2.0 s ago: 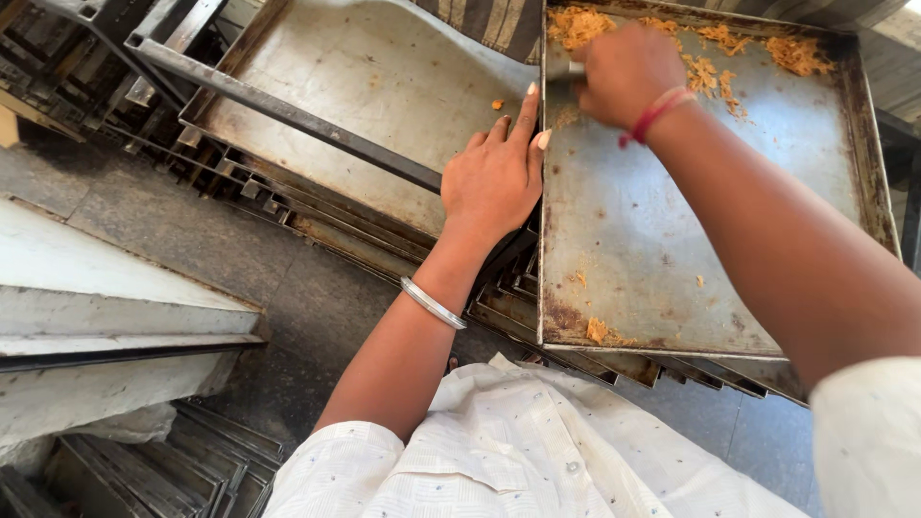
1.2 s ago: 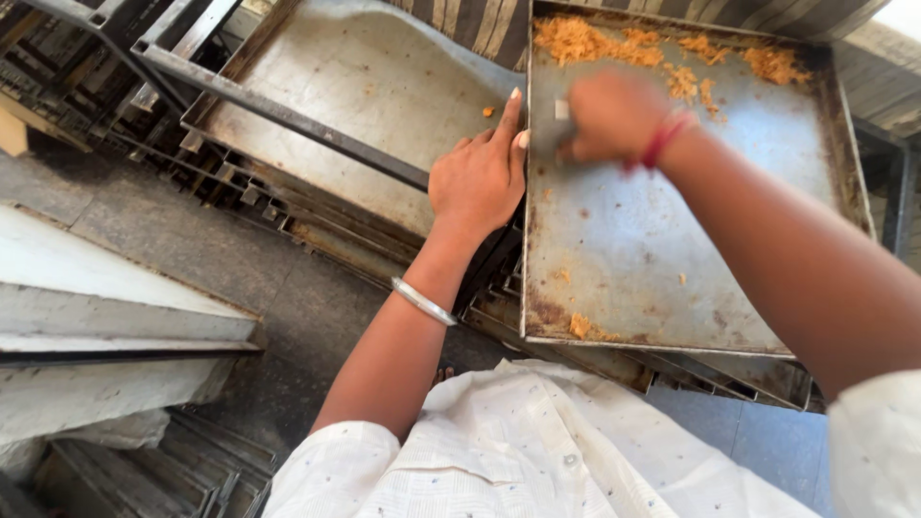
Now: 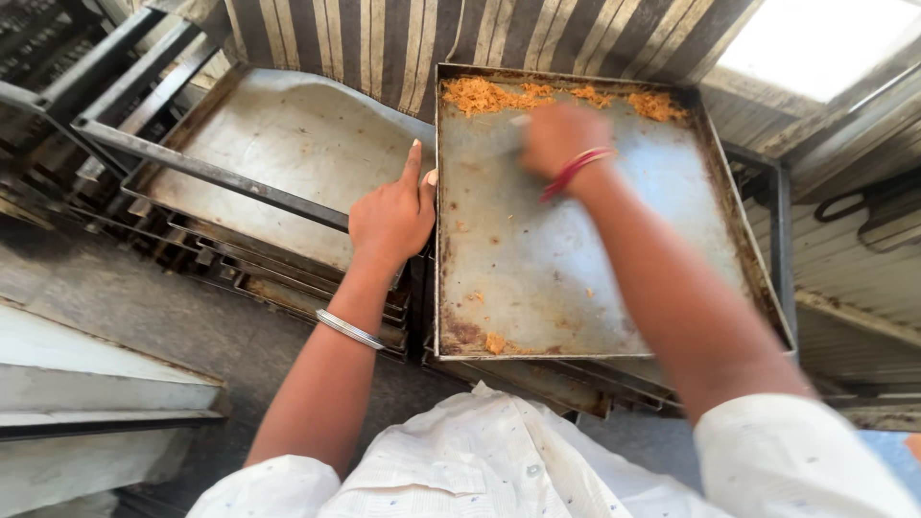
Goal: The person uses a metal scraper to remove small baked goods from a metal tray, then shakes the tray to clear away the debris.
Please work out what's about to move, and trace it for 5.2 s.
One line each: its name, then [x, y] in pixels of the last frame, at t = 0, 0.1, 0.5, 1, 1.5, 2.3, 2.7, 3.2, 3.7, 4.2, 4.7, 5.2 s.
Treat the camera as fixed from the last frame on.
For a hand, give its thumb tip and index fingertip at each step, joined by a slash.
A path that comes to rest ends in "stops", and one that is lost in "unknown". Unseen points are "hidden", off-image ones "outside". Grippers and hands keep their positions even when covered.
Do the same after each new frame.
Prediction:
metal scraper: [524, 132] [602, 119] [463, 134] [433, 48] [625, 70] [697, 161] [542, 263] [779, 282] [793, 496] outside outside outside
metal baking tray with loose crumbs: [593, 216] [585, 216] [593, 209] [595, 200] [580, 211] [589, 224] [597, 232] [612, 246] [612, 301] [668, 412] outside outside
left hand: [431, 182]/[415, 143] [431, 178]/[414, 141] [432, 170]/[422, 148] [439, 171]/[416, 155] [446, 172]/[421, 172] [465, 199]/[440, 176] [479, 272]/[458, 209] [482, 318]/[479, 259] [441, 349]/[449, 290] [536, 408]/[552, 401] outside outside
right hand: [532, 154]/[547, 142] [597, 131]/[618, 123] [486, 152]/[496, 143] [451, 80]/[456, 60] [615, 88]/[636, 76] [686, 175]/[712, 173] [558, 296]/[581, 282] [764, 302]/[796, 298] [777, 490]/[796, 488] outside outside outside

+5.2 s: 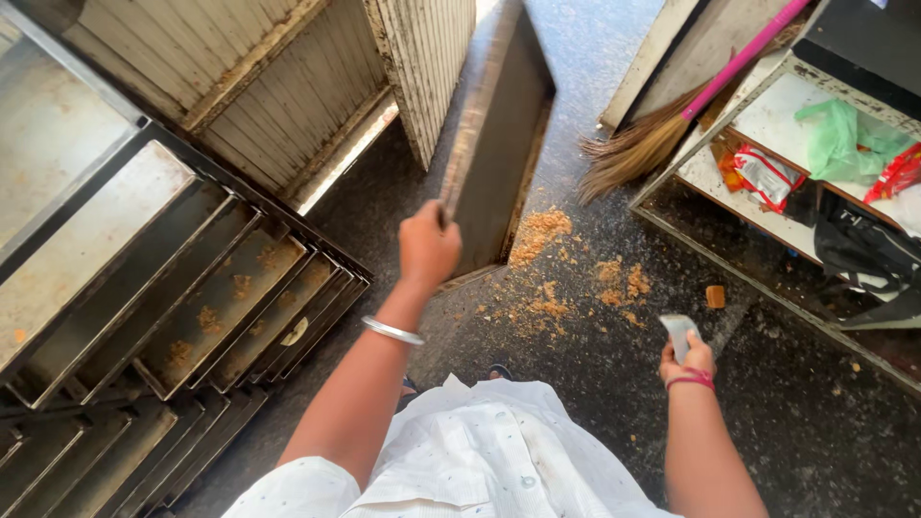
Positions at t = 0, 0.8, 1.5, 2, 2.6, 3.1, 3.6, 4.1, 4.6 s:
metal scraper: [679, 335] [521, 271] [490, 92] [431, 139] [406, 205] [515, 246] [587, 272] [487, 294] [411, 312]
metal baking tray with loose crumbs: [497, 151] [446, 170] [438, 172] [458, 107] [380, 97] [508, 136] [457, 242] [371, 350] [317, 406]
left hand: [449, 220]/[446, 210] [386, 230]/[386, 216] [367, 253]/[375, 224] [351, 230]/[357, 198] [301, 195]/[295, 161] [401, 225]/[416, 198] [376, 277]/[372, 265] [323, 444]/[323, 432] outside/[298, 517]
right hand: [688, 314]/[684, 310] [530, 266]/[532, 254] [490, 100]/[547, 72] [438, 147]/[500, 112] [418, 207]/[445, 175] [561, 149]/[540, 148] [589, 263]/[590, 260] [484, 284]/[488, 282] [410, 308]/[404, 299]

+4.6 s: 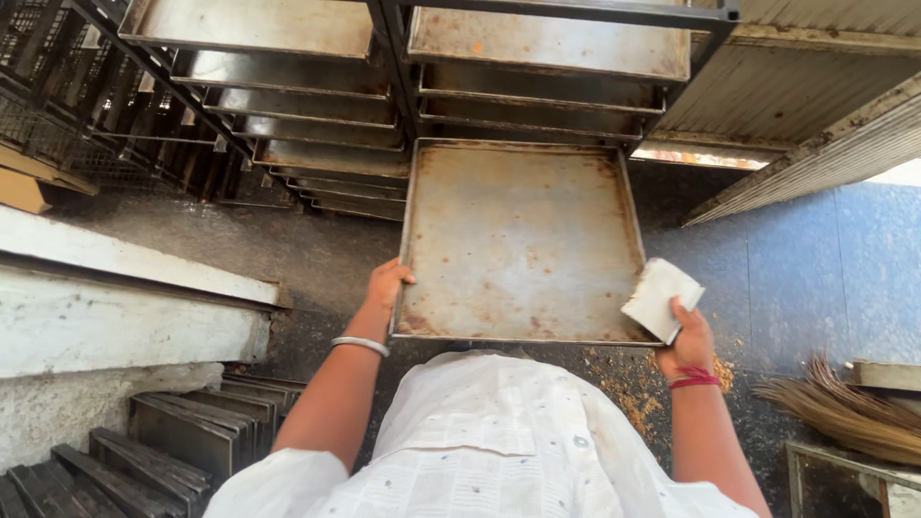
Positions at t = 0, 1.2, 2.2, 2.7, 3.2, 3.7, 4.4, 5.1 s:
metal scraper: [662, 299] [649, 221] [612, 415] [607, 338] [599, 306] [514, 318] [675, 149] [655, 2]
metal baking tray with loose crumbs: [521, 242] [546, 179] [546, 179] [546, 179] [546, 179] [546, 179] hidden hidden
metal baking tray with rows of round orange patches: [688, 122] [688, 122] [567, 218] [552, 220] [487, 258] [328, 372] outside outside
left hand: [407, 279]/[416, 266] [499, 213]/[495, 217] [501, 203]/[504, 206] [494, 250]/[496, 251] [439, 293]/[448, 293] [346, 334]/[364, 330] [426, 198]/[417, 170] [446, 47]/[464, 45]
right hand: [675, 300]/[668, 285] [664, 230]/[657, 219] [625, 422]/[616, 414] [624, 344]/[617, 337] [615, 306]/[603, 297] [528, 302]/[514, 301] [703, 121]/[676, 116] outside

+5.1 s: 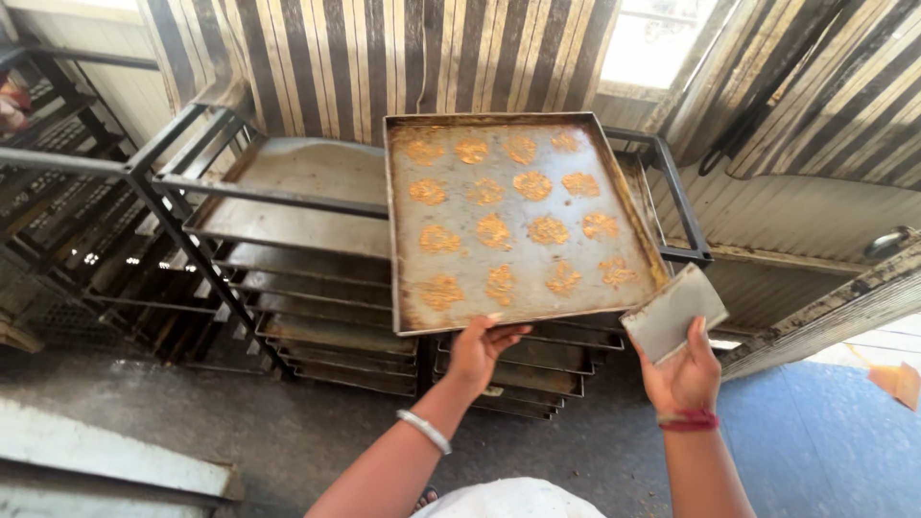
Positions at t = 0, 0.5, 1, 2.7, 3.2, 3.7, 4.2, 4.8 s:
metal scraper: [673, 314] [661, 389] [788, 286] [685, 274] [620, 160] [637, 218] [592, 119] [621, 165]
metal baking tray with rows of round orange patches: [511, 219] [517, 208] [557, 210] hidden [551, 206] stops
left hand: [490, 318]/[505, 315] [501, 302]/[517, 303] [533, 308]/[561, 327] unknown
right hand: [699, 319]/[682, 292] [689, 394]/[674, 363] [821, 290]/[802, 264] [688, 271]/[692, 254] [628, 178]/[644, 157] [646, 227]/[650, 206] [594, 136]/[608, 112] [630, 180]/[643, 165]

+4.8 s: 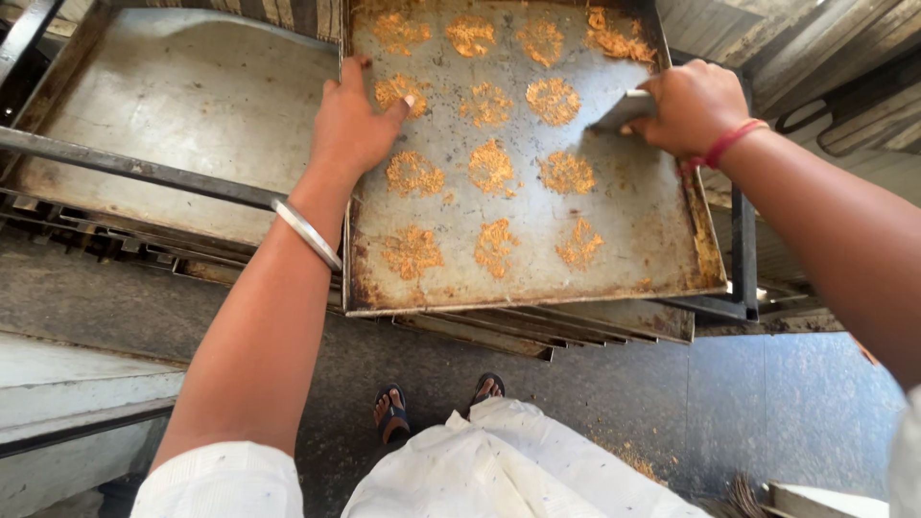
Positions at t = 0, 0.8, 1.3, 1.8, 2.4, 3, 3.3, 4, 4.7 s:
metal scraper: [625, 111] [608, 52] [542, 70] [570, 68] [500, 31] [538, 11] [526, 1] outside outside
metal baking tray with rows of round orange patches: [521, 151] [518, 145] [515, 139] [514, 135] [506, 136] [521, 137] stops
left hand: [409, 104]/[361, 58] [398, 101]/[358, 70] [402, 101]/[351, 63] [392, 93]/[347, 57] [389, 102]/[338, 53] [394, 99]/[315, 44] stops
right hand: [631, 134]/[651, 116] [609, 84]/[639, 52] [554, 89]/[565, 73] [572, 97]/[607, 71] [511, 63]/[537, 33] [546, 41]/[565, 16] unknown

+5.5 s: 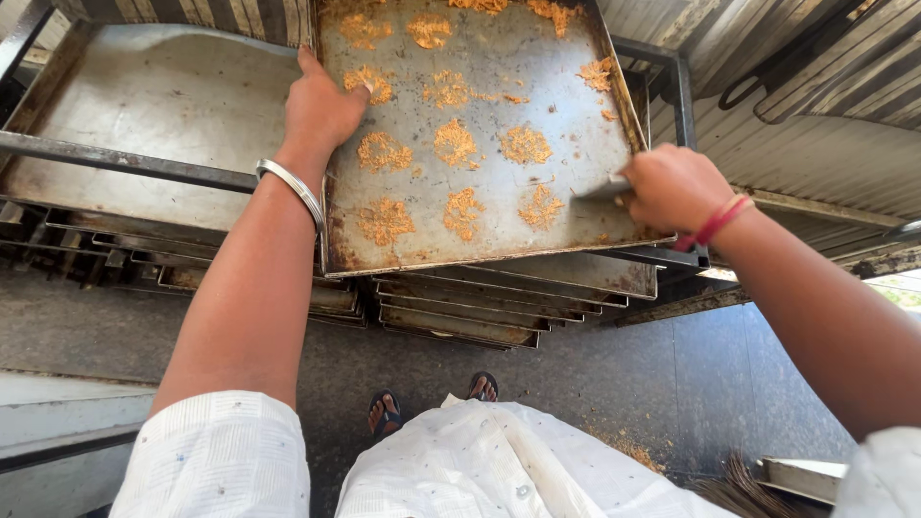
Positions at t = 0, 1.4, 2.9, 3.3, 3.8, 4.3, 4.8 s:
metal scraper: [604, 189] [527, 183] [513, 125] [539, 142] [524, 125] [478, 53] [613, 225]
left hand: [366, 90]/[292, 47] [370, 90]/[324, 70] [370, 93]/[334, 83] [372, 95]/[328, 79] [369, 94]/[310, 61] [370, 94]/[298, 48] [368, 94]/[302, 51]
right hand: [633, 199]/[629, 193] [548, 175]/[526, 169] [530, 144]/[548, 115] [546, 158]/[559, 127] [538, 146]/[555, 123] [493, 70]/[504, 60] [637, 225]/[595, 215]

